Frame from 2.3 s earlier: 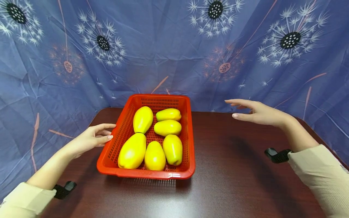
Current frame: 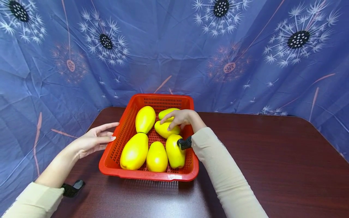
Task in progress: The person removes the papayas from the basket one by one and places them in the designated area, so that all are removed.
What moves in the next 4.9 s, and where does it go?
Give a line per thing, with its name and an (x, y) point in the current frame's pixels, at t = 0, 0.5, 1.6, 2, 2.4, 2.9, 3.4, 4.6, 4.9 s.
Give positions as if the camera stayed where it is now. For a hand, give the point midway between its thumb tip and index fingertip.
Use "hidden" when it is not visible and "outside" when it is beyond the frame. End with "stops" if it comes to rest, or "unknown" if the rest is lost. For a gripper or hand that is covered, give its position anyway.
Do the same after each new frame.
yellow papaya: (168, 129) (165, 127) (164, 115) (170, 110) (182, 108) (197, 109) (209, 115) (210, 126) (208, 124)
right hand: (167, 127) (165, 124) (167, 110) (174, 104) (187, 102) (202, 104) (214, 109) (215, 122) (214, 119)

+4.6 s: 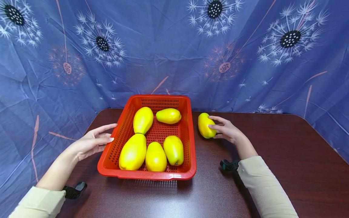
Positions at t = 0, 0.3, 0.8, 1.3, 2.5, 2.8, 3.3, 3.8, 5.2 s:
yellow papaya: (207, 125) (205, 123) (204, 119) stops
right hand: (212, 121) (211, 118) (209, 114) (210, 114) (215, 107) (213, 99) (197, 94) (177, 95) (148, 112)

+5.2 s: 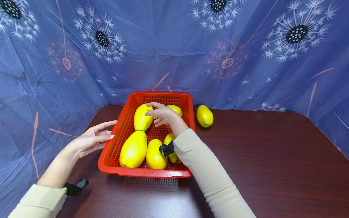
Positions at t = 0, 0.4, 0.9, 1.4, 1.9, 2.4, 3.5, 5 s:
large yellow papaya: (143, 117) (143, 117) (143, 117) (143, 117) (143, 117) (142, 118) (142, 116) (136, 106)
right hand: (149, 109) (147, 110) (147, 111) (147, 110) (145, 112) (144, 112) (143, 109) (138, 98)

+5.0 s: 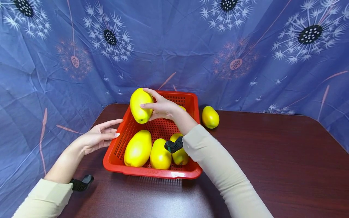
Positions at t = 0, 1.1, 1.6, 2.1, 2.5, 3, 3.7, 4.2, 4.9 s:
large yellow papaya: (142, 105) (166, 107) (183, 107) (201, 107) (214, 106) (227, 109) (237, 114) (238, 120) (234, 124)
right hand: (144, 97) (173, 98) (191, 99) (209, 99) (225, 97) (238, 101) (247, 108) (247, 112) (243, 117)

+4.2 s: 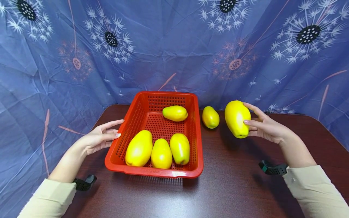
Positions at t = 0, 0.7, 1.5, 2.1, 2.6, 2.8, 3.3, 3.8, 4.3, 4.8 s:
large yellow papaya: (238, 119) (235, 124) (232, 120) (231, 118) (230, 117) (231, 117) (230, 116) (231, 117) (231, 117) (228, 117)
right hand: (247, 112) (243, 117) (237, 113) (236, 111) (235, 110) (235, 110) (236, 110) (236, 110) (237, 110) (242, 107)

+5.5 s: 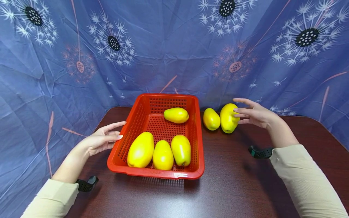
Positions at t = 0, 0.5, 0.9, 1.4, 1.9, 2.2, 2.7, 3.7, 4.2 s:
right hand: (238, 103) (218, 103) (202, 104) (192, 100) (182, 100) (178, 102) (177, 108) (173, 117) (172, 118)

